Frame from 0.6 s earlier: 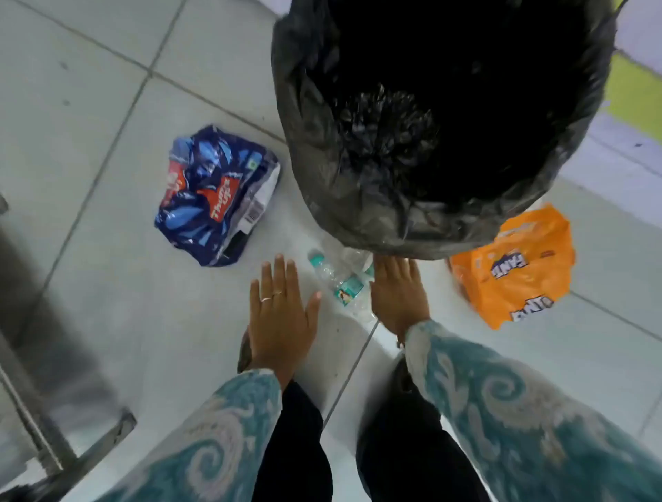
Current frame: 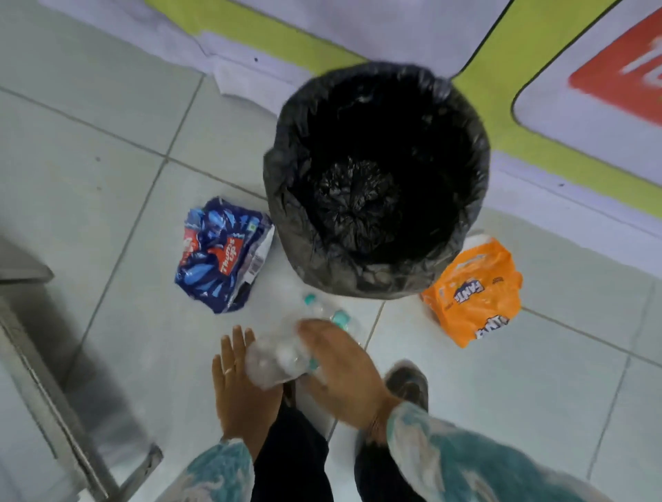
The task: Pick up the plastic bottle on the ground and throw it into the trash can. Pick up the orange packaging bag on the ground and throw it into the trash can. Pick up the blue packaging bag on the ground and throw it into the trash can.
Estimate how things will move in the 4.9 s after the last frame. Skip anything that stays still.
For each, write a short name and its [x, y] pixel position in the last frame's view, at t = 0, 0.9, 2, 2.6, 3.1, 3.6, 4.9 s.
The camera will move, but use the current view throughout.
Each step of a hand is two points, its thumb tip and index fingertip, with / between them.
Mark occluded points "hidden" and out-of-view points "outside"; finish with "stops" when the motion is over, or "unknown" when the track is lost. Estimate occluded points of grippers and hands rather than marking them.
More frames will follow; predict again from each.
clear plastic bottle with teal label: [281, 358] [374, 190] [374, 190] [374, 190] [374, 190] [374, 190] hidden
clear plastic bottle with teal label: [333, 315] [333, 315] [343, 179] [350, 216] [350, 216] [350, 216] hidden
orange Fanta packaging bag: [475, 291] [475, 291] [475, 291] [475, 291] [464, 300] [277, 359] [375, 191]
left hand: [265, 358]/[248, 346] [289, 320]/[260, 304] [305, 243]/[282, 215] [439, 349]/[428, 335] [399, 326]/[385, 316] [246, 401]/[230, 397] [241, 290]/[229, 281]
right hand: [301, 350]/[305, 320] [337, 345]/[338, 319] [347, 219]/[381, 174] [459, 342]/[452, 324] [441, 319]/[436, 307] [342, 324]/[334, 312] [286, 338]/[285, 310]

